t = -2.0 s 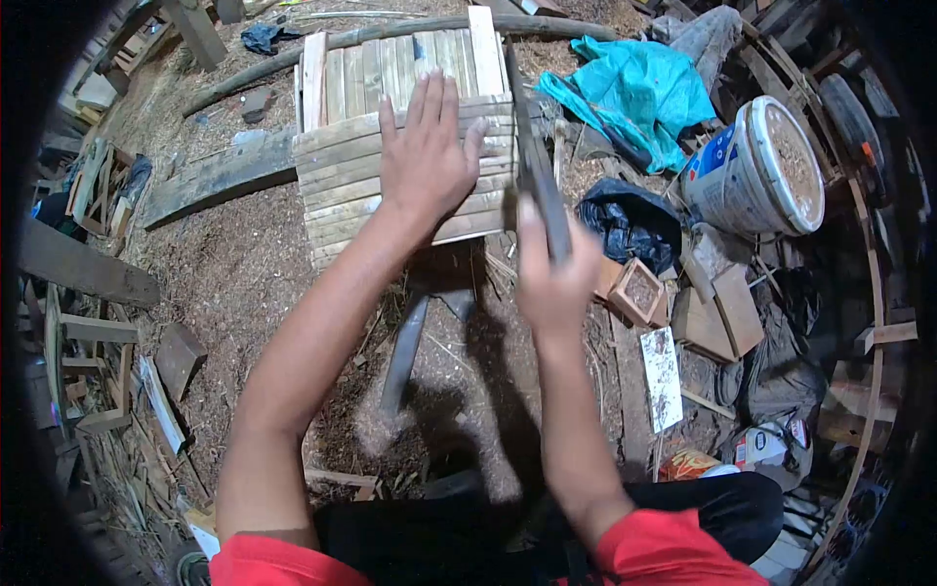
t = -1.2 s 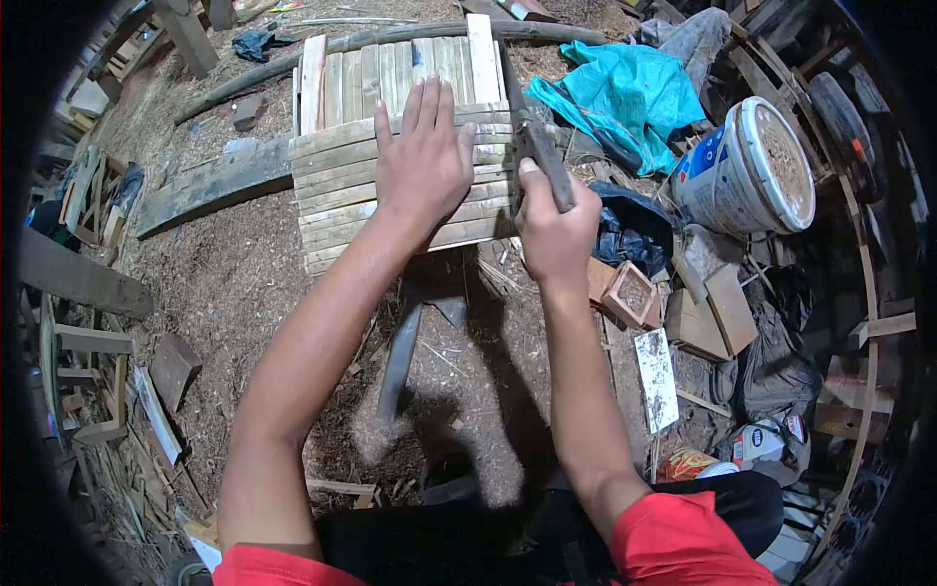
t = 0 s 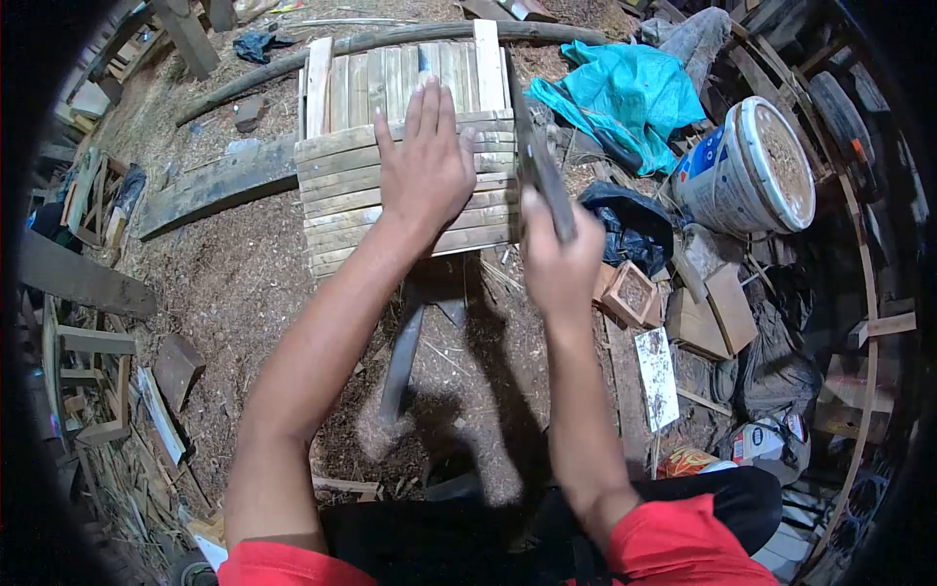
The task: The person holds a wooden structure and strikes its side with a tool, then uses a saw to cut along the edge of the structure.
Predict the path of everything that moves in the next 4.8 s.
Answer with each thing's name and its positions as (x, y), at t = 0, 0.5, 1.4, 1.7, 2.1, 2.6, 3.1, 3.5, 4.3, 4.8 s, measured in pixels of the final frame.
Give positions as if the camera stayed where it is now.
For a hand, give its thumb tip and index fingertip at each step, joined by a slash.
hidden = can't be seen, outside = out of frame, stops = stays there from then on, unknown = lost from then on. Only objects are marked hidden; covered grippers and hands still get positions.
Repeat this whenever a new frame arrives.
hand saw with dark handle: (534, 151) (542, 233) (543, 164) (546, 214) (543, 185) (538, 148) (550, 234) (551, 236) (551, 225) (552, 141)
right hand: (532, 196)/(527, 229) (537, 288)/(530, 311) (538, 206)/(536, 240) (543, 260)/(536, 293) (537, 237)/(531, 264) (533, 196)/(531, 226) (544, 280)/(536, 298) (543, 292)/(536, 307) (548, 276)/(542, 299) (545, 172)/(542, 194)

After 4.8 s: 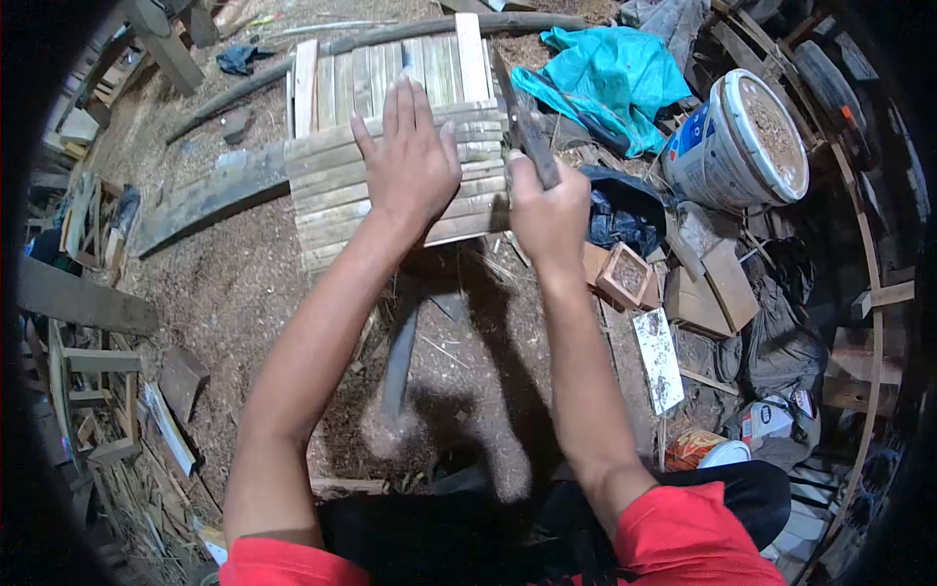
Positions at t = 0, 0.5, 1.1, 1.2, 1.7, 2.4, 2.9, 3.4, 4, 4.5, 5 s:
hand saw with dark handle: (523, 125) (534, 192) (527, 139) (525, 138) (574, 201) (541, 173) (515, 118) (495, 142) (484, 102) (499, 144) (475, 135)
slatted wooden structure: (397, 141) (399, 140) (395, 139) (396, 141) (395, 146) (390, 162) (372, 127) (364, 135) stops
left hand: (447, 125)/(412, 82) (448, 125)/(415, 82) (446, 125)/(415, 83) (447, 127)/(417, 83) (448, 142)/(419, 104) (467, 180)/(423, 147) (428, 108)/(385, 70) (396, 82)/(340, 66) (397, 86)/(343, 63) (395, 81)/(343, 62) (395, 78)/(345, 58)
right hand: (518, 155)/(518, 178) (531, 262)/(531, 295) (522, 186)/(517, 213) (523, 187)/(516, 213) (531, 220)/(534, 245) (490, 236)/(515, 241) (471, 180)/(494, 167) (485, 214)/(497, 244) (490, 158)/(506, 197) (516, 207)/(528, 241) (474, 186)/(484, 212)

